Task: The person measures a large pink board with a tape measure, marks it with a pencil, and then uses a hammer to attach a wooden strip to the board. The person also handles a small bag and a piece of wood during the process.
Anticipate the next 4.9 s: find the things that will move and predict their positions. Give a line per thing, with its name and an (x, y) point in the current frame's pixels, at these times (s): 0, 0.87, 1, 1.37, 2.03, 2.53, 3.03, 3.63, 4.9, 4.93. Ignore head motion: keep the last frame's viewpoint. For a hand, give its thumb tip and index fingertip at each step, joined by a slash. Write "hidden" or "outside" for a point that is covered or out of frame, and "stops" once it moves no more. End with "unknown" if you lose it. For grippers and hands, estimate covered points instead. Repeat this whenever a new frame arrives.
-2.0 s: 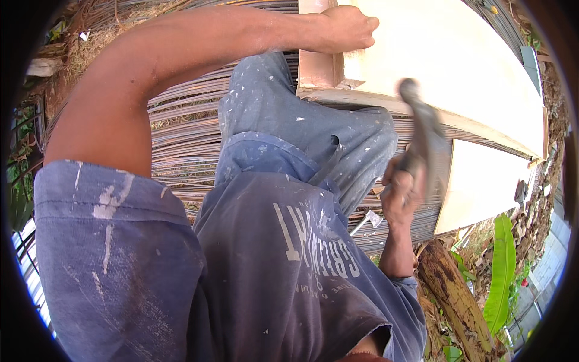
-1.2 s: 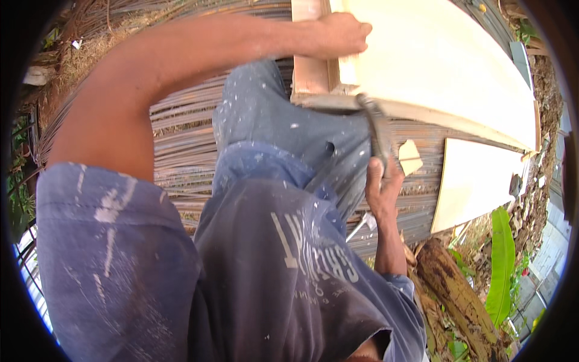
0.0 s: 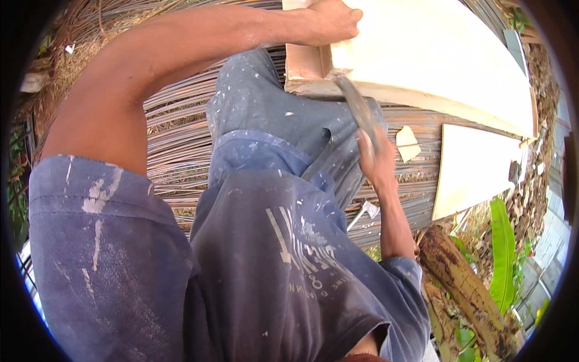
claw hammer: (362, 114) (353, 169) (338, 171) (334, 169) (338, 130) (351, 132) (375, 178) (397, 79) (394, 62) (393, 62)
large pink plywood board: (432, 52) (420, 60) (412, 60) (399, 63) (410, 56) (419, 56) (440, 44) (428, 36) (400, 11) (396, 10)
wooden strip: (338, 34) (318, 31) (311, 21) (312, 24) (326, 38) (326, 32) (324, 10) (315, 14) outside outside
left hand: (330, 36)/(329, 31) (320, 34)/(328, 31) (310, 32)/(320, 29) (300, 28)/(320, 29) (323, 37)/(325, 34) (319, 36)/(325, 32) (317, 27)/outside (335, 27)/(300, 14) outside outside
right hand: (362, 153)/(364, 145) (342, 183)/(348, 181) (329, 185)/(336, 185) (328, 183)/(332, 185) (337, 147)/(346, 143) (346, 152)/(352, 148) (367, 191)/(364, 196) (407, 99)/(406, 81) (412, 66)/(405, 70) (413, 66)/(405, 69)

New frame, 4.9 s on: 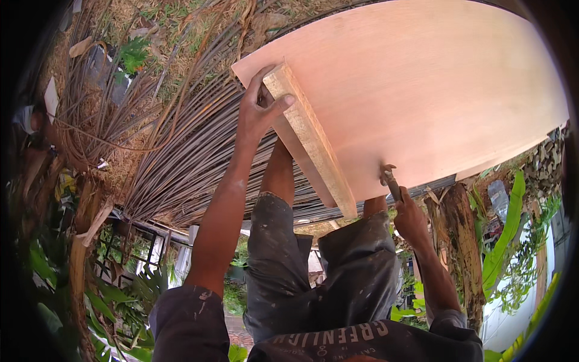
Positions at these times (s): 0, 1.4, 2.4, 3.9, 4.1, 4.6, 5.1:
claw hammer: (393, 186) (453, 165) (448, 151) (383, 178) (389, 180) (386, 188) (393, 209)
large pink plywood board: (421, 91) (411, 93) (410, 78) (537, 97) stops
wooden strip: (313, 138) (292, 124) (294, 142) (336, 180) stops
left hand: (293, 98)/(273, 71) (288, 88)/(269, 62) (299, 86)/(279, 59) (311, 158)/(310, 146) (339, 161)/(339, 150) (352, 176)/(352, 164) (337, 188)/(339, 175)
right hand: (399, 205)/(400, 190) (457, 165)/(451, 159) (454, 155)/(448, 151) (378, 192)/(384, 190) (374, 203)/(379, 198) (366, 210)/(371, 204) (366, 241)/(379, 213)

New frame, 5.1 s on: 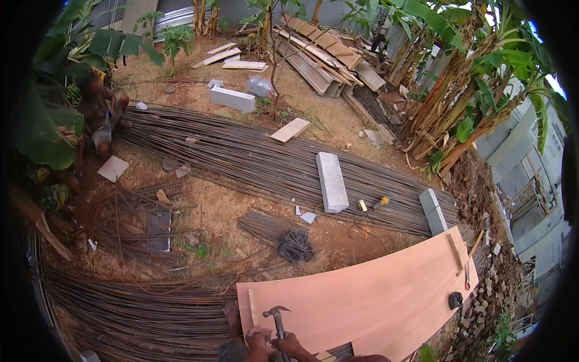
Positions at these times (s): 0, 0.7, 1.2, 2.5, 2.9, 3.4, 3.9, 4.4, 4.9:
claw hammer: (280, 328) hidden hidden (335, 356) (335, 357) (332, 354) stops
left hand: (257, 330)/(258, 327) (234, 338)/(237, 336) outside outside outside stops
right hand: (269, 340)/(275, 337) outside/(337, 360) outside outside outside outside outside outside outside/(320, 361)

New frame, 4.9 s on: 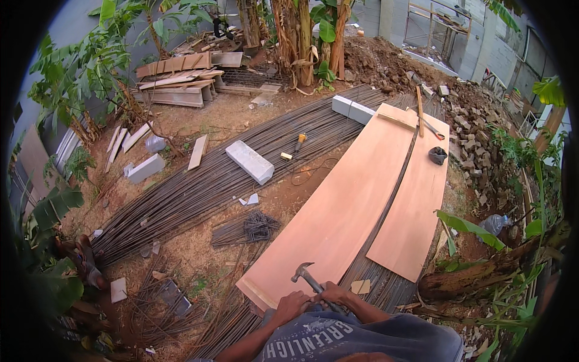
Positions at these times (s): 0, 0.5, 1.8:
claw hammer: (313, 283) (312, 283) (372, 342)
left hand: (309, 305)/(308, 301) (308, 307)/(307, 302) (255, 308)/(256, 311)
right hand: (312, 299)/(315, 294) (311, 299)/(314, 294) (371, 344)/(377, 350)

